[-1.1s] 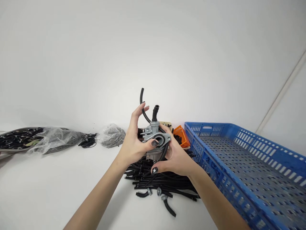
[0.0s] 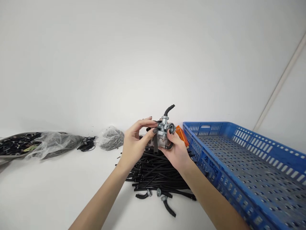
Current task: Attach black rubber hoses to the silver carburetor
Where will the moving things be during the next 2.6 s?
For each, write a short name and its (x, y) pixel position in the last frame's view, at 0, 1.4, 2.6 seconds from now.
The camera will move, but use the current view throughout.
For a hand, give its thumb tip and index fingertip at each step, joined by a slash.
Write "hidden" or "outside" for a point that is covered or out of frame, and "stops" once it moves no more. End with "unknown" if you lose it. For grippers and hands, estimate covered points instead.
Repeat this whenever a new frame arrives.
silver carburetor with black elbow: (164, 134) (146, 126) (146, 127)
black rubber hose: (154, 128) (160, 132) (157, 130)
left hand: (156, 127)/(155, 124) (156, 127)/(142, 114) (155, 126)/(142, 115)
right hand: (167, 130)/(163, 127) (165, 136)/(163, 135) (163, 134)/(162, 136)

